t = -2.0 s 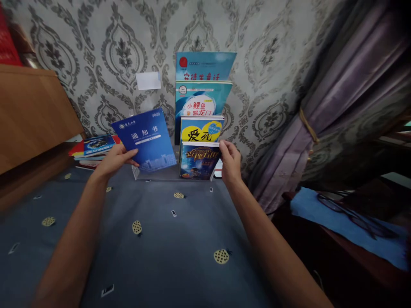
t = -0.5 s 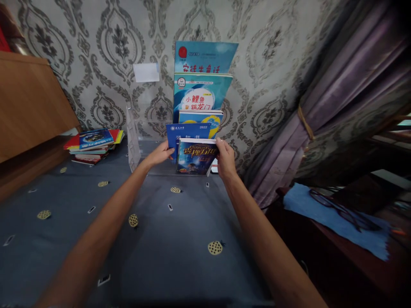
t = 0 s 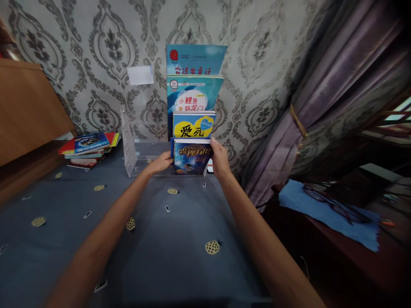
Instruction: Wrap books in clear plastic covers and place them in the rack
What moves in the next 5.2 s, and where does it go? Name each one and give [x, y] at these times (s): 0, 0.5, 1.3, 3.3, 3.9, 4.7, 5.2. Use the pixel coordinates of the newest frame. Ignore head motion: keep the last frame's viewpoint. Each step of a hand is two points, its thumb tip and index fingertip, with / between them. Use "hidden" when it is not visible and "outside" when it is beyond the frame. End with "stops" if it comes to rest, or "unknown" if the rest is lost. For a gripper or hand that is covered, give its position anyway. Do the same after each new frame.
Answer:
blue book with Earth cover: [91, 142] [91, 142] [91, 142] [91, 142] [91, 140] [90, 147] [96, 174]
left hand: [173, 161]/[180, 157] [175, 162]/[176, 155] [180, 160]/[179, 144] [161, 166]/[163, 158] [92, 154]/[89, 143] [81, 165]/[86, 162] [84, 196]/[93, 193]

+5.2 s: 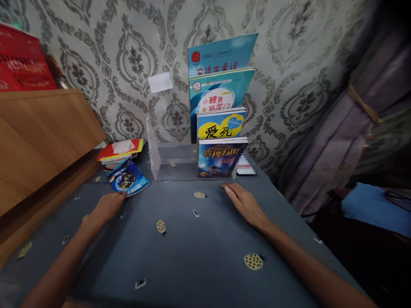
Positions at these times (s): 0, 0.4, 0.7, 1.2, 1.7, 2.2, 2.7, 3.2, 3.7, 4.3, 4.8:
blue book with Earth cover: [128, 179] [130, 183] [131, 187] [135, 195] [153, 205] [200, 206] [207, 207] [230, 214] [226, 215] stops
left hand: [119, 199]/[125, 196] [126, 175]/[121, 170] [126, 177]/[123, 173] [128, 184]/[123, 183] [140, 200]/[131, 202] [175, 213]/[166, 213] [182, 202]/[177, 198] [209, 229]/[205, 228] [199, 198]/[199, 190] [199, 196]/[202, 188] [204, 193]/[208, 189]
right hand: [225, 188]/[219, 190] [225, 189]/[219, 192] [224, 189]/[218, 191] [223, 190]/[217, 192] [223, 191]/[217, 192] [222, 191]/[217, 192] [224, 194]/[222, 194] [230, 191]/[227, 191] [229, 192]/[226, 194] [227, 195]/[223, 191] [229, 192]/[223, 188]

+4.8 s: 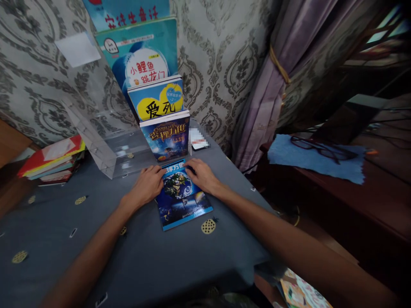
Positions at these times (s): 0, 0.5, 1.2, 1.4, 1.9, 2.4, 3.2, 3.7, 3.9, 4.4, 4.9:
blue book with Earth cover: [181, 195] [182, 195] [180, 194] [181, 193] [169, 189] [166, 195] [166, 193] [166, 194] [167, 189] [166, 199] [177, 187]
left hand: [162, 179]/[167, 173] [171, 172]/[178, 167] [188, 187]/[196, 181] [203, 197]/[204, 186] [189, 212]/[179, 220] [190, 201]/[185, 192] [185, 198]/[185, 192] [191, 203]/[185, 192] [186, 200]/[181, 193] [166, 188]/[164, 181] [161, 183]/[158, 183]
right hand: [186, 170]/[181, 168] [189, 166]/[183, 163] [192, 163]/[184, 160] [190, 163]/[184, 160] [189, 161]/[184, 163] [186, 165]/[186, 173] [184, 166]/[190, 177] [181, 176]/[188, 184] [181, 179]/[189, 186] [181, 187]/[190, 191] [185, 172]/[182, 169]

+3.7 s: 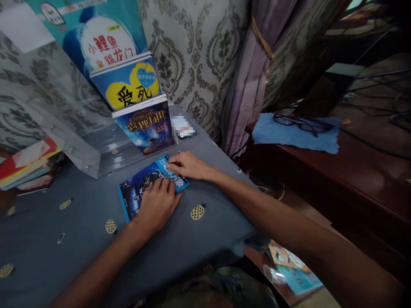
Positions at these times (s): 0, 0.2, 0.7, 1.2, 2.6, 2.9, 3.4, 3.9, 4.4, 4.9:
blue book with Earth cover: [153, 187] [154, 182] [154, 192] [165, 178] [164, 176] [164, 176] [164, 180] [165, 178] [166, 182] [163, 181]
left hand: [180, 192]/[174, 182] [174, 190]/[169, 184] [153, 181]/[151, 174] [149, 176]/[146, 177] [181, 195]/[179, 187] [184, 199]/[186, 186] [182, 204]/[197, 194] [151, 174]/[144, 164] [143, 167]/[143, 164] [138, 163]/[141, 164]
right hand: [167, 167]/[175, 174] [168, 169]/[176, 176] [167, 178]/[177, 180] [172, 163]/[169, 160] [168, 162]/[174, 170] [168, 163]/[173, 169] [168, 163]/[173, 170] [169, 169]/[166, 162] [167, 170]/[163, 162] [171, 154]/[167, 143]

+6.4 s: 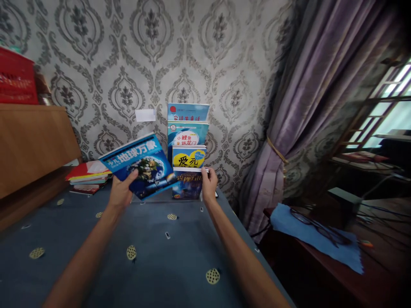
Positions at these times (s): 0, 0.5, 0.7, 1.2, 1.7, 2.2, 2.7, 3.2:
blue book with Earth cover: [141, 168] [167, 152] [170, 153] [189, 162] [188, 165] stops
left hand: [140, 169]/[133, 157] [163, 154]/[160, 149] [166, 151]/[165, 149] [173, 158]/[182, 161] [172, 163]/[182, 166] [175, 166]/[171, 156] [175, 171]/[172, 161] [176, 176]/[172, 166]

